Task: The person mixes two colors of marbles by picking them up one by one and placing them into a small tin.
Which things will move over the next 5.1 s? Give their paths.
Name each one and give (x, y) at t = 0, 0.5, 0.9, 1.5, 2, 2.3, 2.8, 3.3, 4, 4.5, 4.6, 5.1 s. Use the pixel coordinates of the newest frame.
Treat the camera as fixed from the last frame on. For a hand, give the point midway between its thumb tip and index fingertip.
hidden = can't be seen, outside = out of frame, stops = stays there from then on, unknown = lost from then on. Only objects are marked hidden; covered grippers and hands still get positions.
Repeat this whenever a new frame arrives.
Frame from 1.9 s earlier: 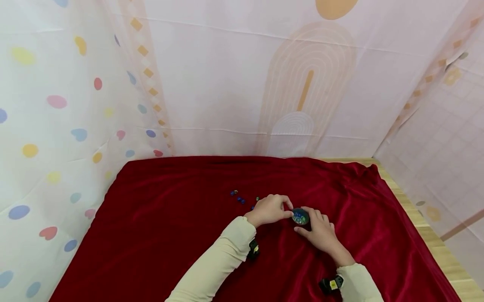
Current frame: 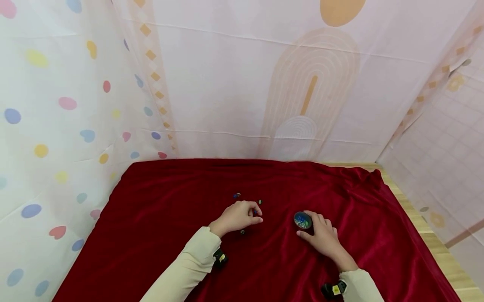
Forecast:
clear green glass marble: (243, 232) (243, 232) (243, 232) (243, 232) (242, 231) (242, 231) (245, 228) (257, 221) (284, 218) (296, 214) (298, 215) hidden
left hand: (251, 218) (241, 227) (234, 232) (233, 232) (231, 231) (232, 231) (235, 228) (247, 222) (273, 218) (285, 214) (287, 215) (290, 215)

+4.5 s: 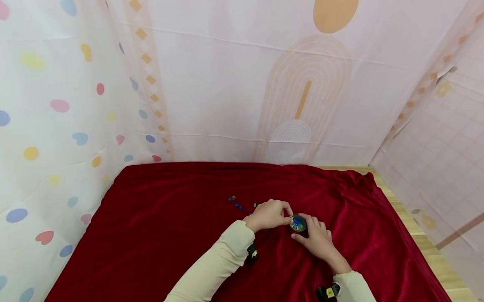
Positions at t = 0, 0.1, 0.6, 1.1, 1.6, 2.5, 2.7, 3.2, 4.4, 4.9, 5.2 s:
blue glass marble: (251, 215) (251, 215) (251, 215) hidden hidden hidden hidden hidden (253, 213) (259, 207) (269, 207)
left hand: (280, 218) (282, 218) (285, 218) (273, 211) (256, 204) (244, 210) (242, 212) (241, 214) (243, 214) (249, 208) (258, 207)

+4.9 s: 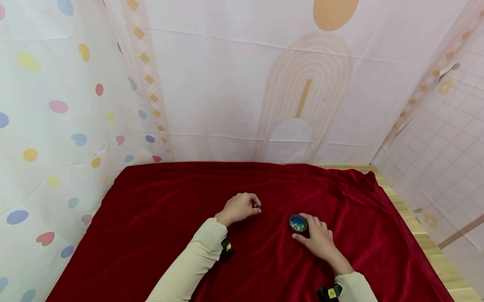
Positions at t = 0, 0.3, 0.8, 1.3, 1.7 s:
blue glass marble: (259, 207) (269, 207) (286, 210) (295, 217) hidden
left hand: (250, 208) (259, 207) (275, 210) (285, 217) (278, 217)

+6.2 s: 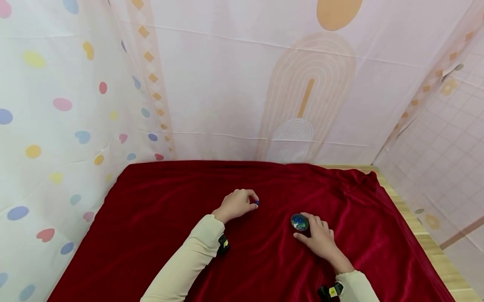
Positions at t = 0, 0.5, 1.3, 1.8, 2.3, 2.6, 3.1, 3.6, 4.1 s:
blue glass marble: (257, 203) (274, 207) (294, 216) (297, 219) hidden hidden hidden hidden hidden
left hand: (247, 203) (263, 208) (283, 217) (286, 218) (267, 208) (253, 202) (237, 198) (228, 197) (224, 196)

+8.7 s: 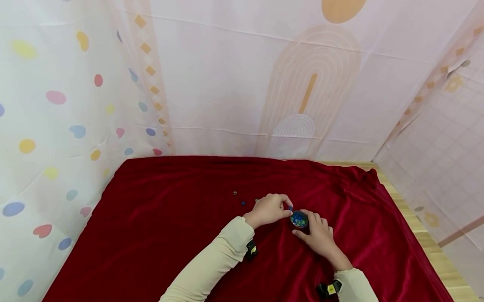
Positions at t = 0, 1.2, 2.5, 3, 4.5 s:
blue glass marble: (244, 203) (244, 203) (244, 203) (244, 203) (258, 203)
left hand: (280, 209) (261, 200) (236, 203) (234, 204) (247, 204)

